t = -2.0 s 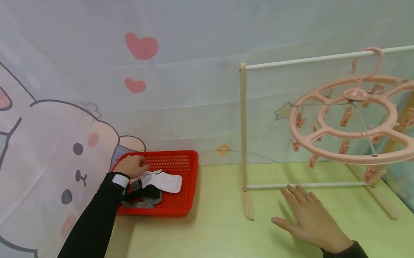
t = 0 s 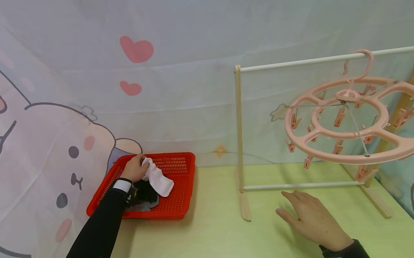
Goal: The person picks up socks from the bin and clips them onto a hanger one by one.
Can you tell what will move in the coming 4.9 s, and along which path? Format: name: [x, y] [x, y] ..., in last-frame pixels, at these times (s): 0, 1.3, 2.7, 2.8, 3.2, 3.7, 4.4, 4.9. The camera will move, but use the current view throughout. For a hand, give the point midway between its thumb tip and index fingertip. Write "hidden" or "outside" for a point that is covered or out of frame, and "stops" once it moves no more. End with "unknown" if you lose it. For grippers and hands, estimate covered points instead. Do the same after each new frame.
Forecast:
white sock: [157, 178] [176, 170] [253, 191] [253, 192] [262, 195] [263, 195] [263, 193] [265, 189]
pink round clip hanger: [350, 118] [350, 118] [349, 119] [349, 119] [344, 119] [323, 121] [310, 123] [310, 124]
left hand: [158, 159] [177, 149] [257, 172] [257, 173] [263, 176] [267, 178] [263, 176] [266, 175]
right hand: [279, 196] [284, 195] [303, 157] [303, 157] [294, 159] [278, 163] [272, 164] [273, 164]

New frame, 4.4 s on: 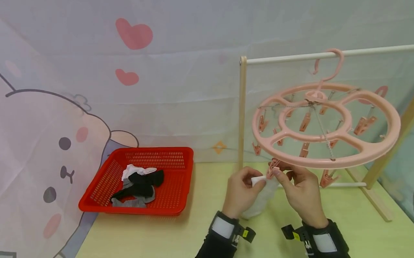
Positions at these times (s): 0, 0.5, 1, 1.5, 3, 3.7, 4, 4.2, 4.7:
white sock: [265, 193] [267, 190] [269, 186] [269, 185] [268, 189] [271, 188] [272, 188] [272, 188] [268, 192]
pink round clip hanger: [317, 121] [317, 121] [321, 129] [331, 137] [331, 137] [330, 137] [331, 137] stops
right hand: [275, 163] [276, 163] [274, 166] [275, 165] [274, 165] [295, 192] unknown

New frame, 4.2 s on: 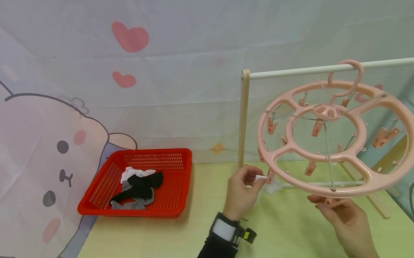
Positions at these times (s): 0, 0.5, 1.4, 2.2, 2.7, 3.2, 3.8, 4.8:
white sock: [135, 173] [135, 173] [135, 173] [135, 173] [135, 173] [135, 173] [153, 174] [151, 167]
left hand: [265, 172] [264, 173] [254, 172] [184, 165] [165, 165] [159, 167] [161, 172] [162, 162]
right hand: [318, 200] [327, 186] unknown

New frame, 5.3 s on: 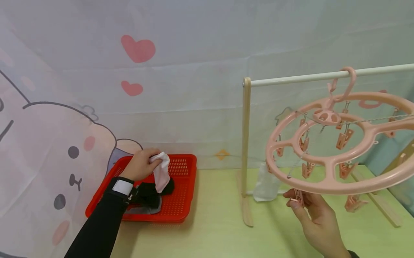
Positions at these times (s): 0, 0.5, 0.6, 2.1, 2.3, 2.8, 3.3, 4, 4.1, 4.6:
white sock: [162, 171] [169, 181] [170, 182] [177, 170] [180, 172] [188, 173] [223, 184] [254, 204] [257, 208] [260, 217]
left hand: [173, 158] [179, 166] [179, 167] [177, 153] [179, 154] [192, 157] [226, 172] [255, 191] [258, 193] [262, 196]
right hand: [292, 191] [291, 191] [292, 191] [291, 192] [291, 191] [292, 193] [287, 192] [269, 181] stops

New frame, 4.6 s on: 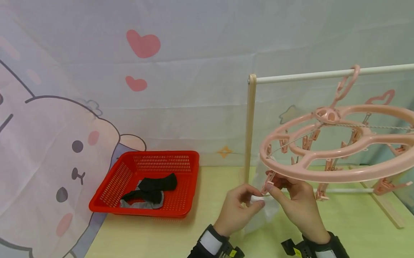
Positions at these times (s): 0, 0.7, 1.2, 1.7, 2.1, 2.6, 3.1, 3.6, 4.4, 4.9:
white sock: [264, 211] [263, 206] [263, 204] stops
left hand: [264, 194] [261, 190] [262, 190] [263, 189] [263, 188] [264, 189] [263, 188] [264, 188] [261, 186] [260, 186]
right hand: [270, 176] [270, 176] [272, 175] [273, 176] [271, 179] [270, 178] [270, 178] [304, 196] [311, 193] [312, 186]

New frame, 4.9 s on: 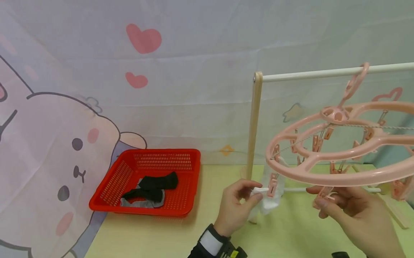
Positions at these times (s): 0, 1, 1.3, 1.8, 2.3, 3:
white sock: [267, 201] [267, 200] [266, 199] [274, 194] stops
left hand: [262, 186] [261, 185] [261, 185] [259, 184] [250, 179] unknown
right hand: [315, 186] [316, 190] [311, 196] [300, 197] [291, 190] unknown

